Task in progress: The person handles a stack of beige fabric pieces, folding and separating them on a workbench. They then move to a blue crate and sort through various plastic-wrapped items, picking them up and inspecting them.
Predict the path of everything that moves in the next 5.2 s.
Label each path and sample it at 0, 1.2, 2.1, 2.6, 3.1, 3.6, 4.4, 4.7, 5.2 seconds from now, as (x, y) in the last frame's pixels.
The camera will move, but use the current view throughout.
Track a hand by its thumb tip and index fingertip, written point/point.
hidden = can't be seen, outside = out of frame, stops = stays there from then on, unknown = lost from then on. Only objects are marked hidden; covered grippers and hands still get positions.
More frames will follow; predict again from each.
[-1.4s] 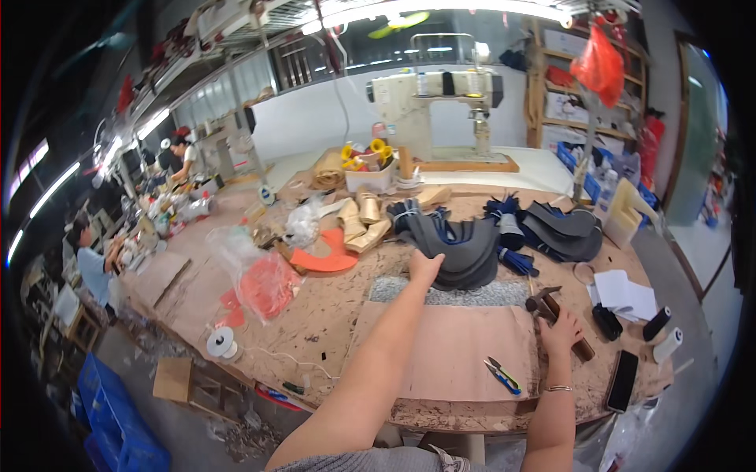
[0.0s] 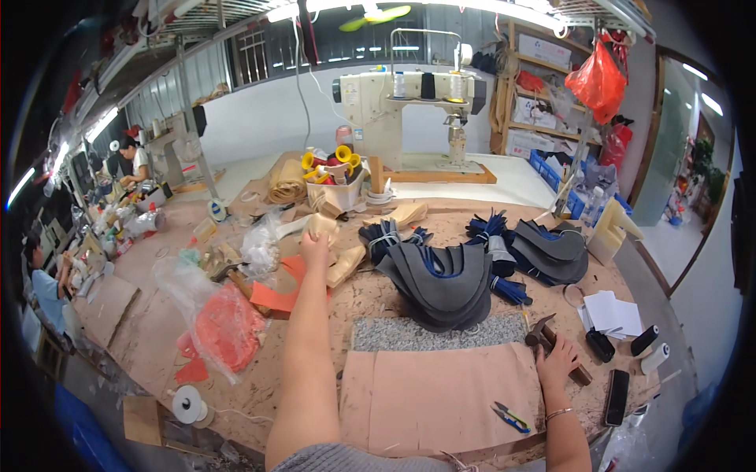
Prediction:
stack of beige fabric pieces: (321, 227) (258, 445) (390, 459) (445, 471) (473, 452) (468, 411) (480, 450) (478, 457) (505, 453)
thread snips: (512, 418) (512, 418) (512, 418) (512, 418) (512, 418) (501, 412) (525, 390) (484, 418) (527, 414)
left hand: (326, 232)/(319, 230) (267, 437)/(276, 424) (402, 445)/(392, 415) outside/(438, 426) (435, 462)/(447, 434) (428, 382)/(439, 357) (461, 434)/(468, 404) (452, 428)/(458, 398) (470, 432)/(476, 403)
right hand: (542, 349)/(561, 334) (363, 300)/(377, 276) (407, 446)/(405, 419) (452, 455)/(449, 439) (476, 403)/(468, 398) (499, 414)/(504, 403) (504, 388)/(510, 367) (472, 414)/(482, 395) (501, 404)/(503, 396)

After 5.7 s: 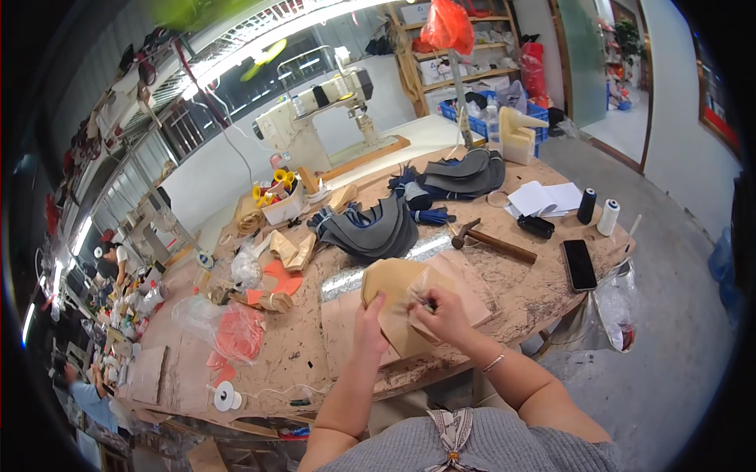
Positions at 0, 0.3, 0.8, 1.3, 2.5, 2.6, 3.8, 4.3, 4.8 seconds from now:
stack of beige fabric pieces: (396, 301) (377, 298) (397, 291) (327, 317) (405, 309) (410, 311) (397, 310) (395, 329) (367, 300)
gold-beige U-shaped fabric pieces: hidden hidden hidden (388, 280) (391, 304) stops
thread snips: (425, 302) (558, 297) (431, 309) (439, 245) (433, 226) (448, 221) (437, 312) (399, 327) (520, 358)
left hand: (381, 293)/(386, 284) (351, 292)/(357, 283) (393, 296)/(391, 282) (302, 315)/(309, 302) (398, 320)/(401, 299) (399, 321)/(403, 300) (378, 294)/(381, 291) (384, 303)/(384, 307) (336, 273)/(339, 272)
right hand: (416, 307)/(423, 303) (556, 306)/(560, 296) (415, 322)/(419, 293) (428, 262)/(424, 263) (411, 259)/(409, 246) (426, 243)/(425, 231) (430, 313)/(425, 299) (403, 324)/(396, 314) (531, 374)/(530, 371)

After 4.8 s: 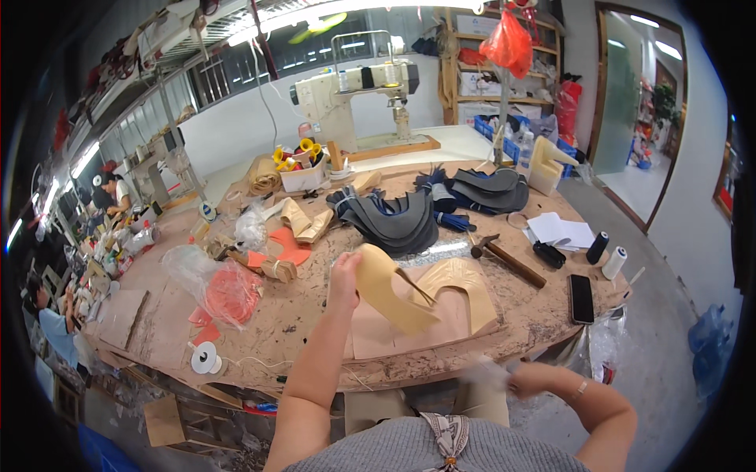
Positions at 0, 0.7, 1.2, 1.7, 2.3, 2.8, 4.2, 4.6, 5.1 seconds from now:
stack of beige fabric pieces: (385, 287) (462, 297) (448, 306) (440, 326) (456, 332) (450, 346) (419, 266) (433, 263) (441, 295)
thread snips: (512, 375) (476, 285) (484, 269) (443, 284) (461, 290) (455, 311) (526, 381) (511, 317) (461, 279)
left hand: (361, 253)/(363, 253) (430, 296)/(415, 261) (428, 303)/(439, 295) (428, 309)/(435, 296) (439, 317)/(445, 301) (433, 323)/(441, 304) (377, 240)/(380, 229) (402, 237)/(402, 224) (417, 263)/(418, 245)
right hand: (520, 392)/(519, 389) (453, 299)/(452, 282) (474, 282)/(477, 268) (454, 292)/(454, 275) (448, 290)/(459, 283) (444, 316)/(449, 307) (525, 395)/(526, 385) (494, 319)/(503, 308) (445, 283)/(440, 273)

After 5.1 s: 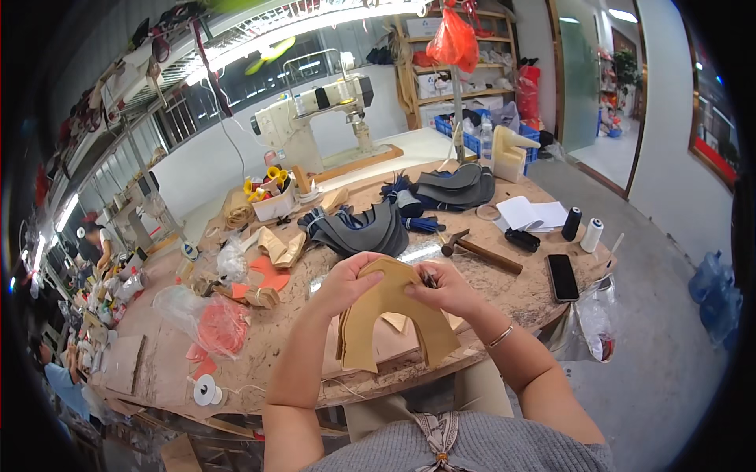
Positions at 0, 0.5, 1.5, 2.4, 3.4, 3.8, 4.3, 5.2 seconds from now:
stack of beige fabric pieces: (390, 297) (397, 284) (302, 333) stops
gold-beige U-shaped fabric pieces: (396, 321) (396, 321) (396, 321) (432, 282) (411, 302) (421, 302) (406, 314) (385, 257)
beige U-shaped fabric piece: hidden hidden (530, 233) (520, 267) (518, 257) stops
thread snips: (428, 280) (437, 277) (552, 204) (491, 252) (419, 255) (469, 229) (417, 292) (614, 331)
left hand: (382, 271)/(380, 253) (398, 281)/(397, 274) (283, 325)/(282, 315) (420, 286)/(406, 269) (407, 291)/(413, 278) (402, 304)/(408, 288) (398, 290)/(400, 281) (358, 240)/(365, 237)
right hand: (411, 286)/(406, 277) (417, 276)/(411, 268) (537, 213)/(536, 212) (492, 260)/(496, 254) (417, 269)/(417, 251) (455, 238)/(463, 224) (403, 287)/(411, 287) (604, 324)/(607, 322)

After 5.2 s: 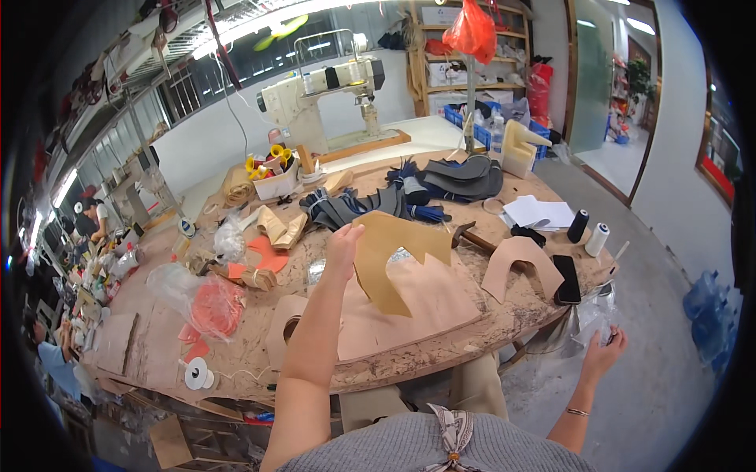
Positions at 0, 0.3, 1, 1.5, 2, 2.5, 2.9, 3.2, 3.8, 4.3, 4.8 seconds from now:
stack of beige fabric pieces: (287, 316) (287, 316) (287, 316) (287, 316) (287, 316) (287, 316) (287, 316) (287, 316) (287, 316) (303, 323) (308, 323)
gold-beige U-shaped fabric pieces: (390, 245) (394, 259) (429, 285) (416, 295) (459, 256) (545, 253) (517, 263) stops
beige U-shaped fabric piece: hidden hidden hidden hidden (561, 301) (634, 362) (540, 365) (365, 347) (294, 310) (312, 313) (317, 319)
thread snips: (612, 337) (486, 322) (452, 294) (450, 296) (582, 346) (660, 371) (558, 347) (470, 329) (472, 335) (419, 316) (415, 321)
left hand: (361, 225)/(368, 223) (378, 237)/(382, 236) (435, 288)/(424, 258) (418, 287)/(415, 278) (432, 246)/(431, 243) (529, 229)/(530, 223) (517, 328)/(529, 298) (355, 339)/(359, 329) (273, 293)/(284, 280) (302, 317)/(296, 287) (301, 319)/(303, 303)
right hand: (602, 330)/(605, 328) (477, 313)/(479, 304) (444, 267)/(431, 263) (418, 301)/(427, 273) (588, 297)/(585, 292) (654, 362)/(650, 350) (548, 356)/(546, 349) (458, 335)/(453, 335) (455, 341)/(453, 342) (422, 319)/(419, 312) (420, 321)/(417, 314)

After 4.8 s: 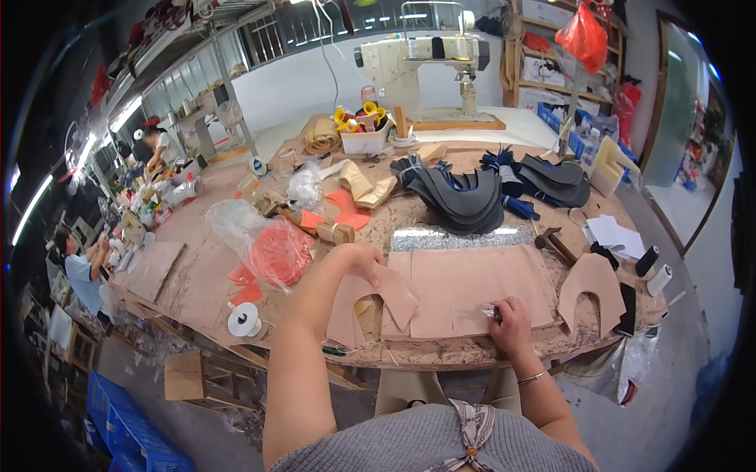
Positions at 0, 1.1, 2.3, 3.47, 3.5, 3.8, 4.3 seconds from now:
stack of beige fabric pieces: (378, 289) (318, 236) (355, 287) hidden hidden hidden hidden
beige U-shaped fabric piece: (387, 287) (317, 236) hidden hidden hidden hidden hidden
thread snips: (491, 313) (484, 317) (544, 413) hidden hidden hidden hidden
left hand: (372, 283)/(376, 267) (287, 244)/(283, 232) (565, 281)/(552, 267) (630, 389)/(627, 391) (636, 391)/(633, 394) (664, 367)/(663, 371) (680, 328)/(681, 323)
right hand: (495, 314)/(496, 306) (489, 321)/(490, 312) (543, 417)/(546, 411) outside outside (652, 437)/(649, 445) (662, 374)/(661, 377)

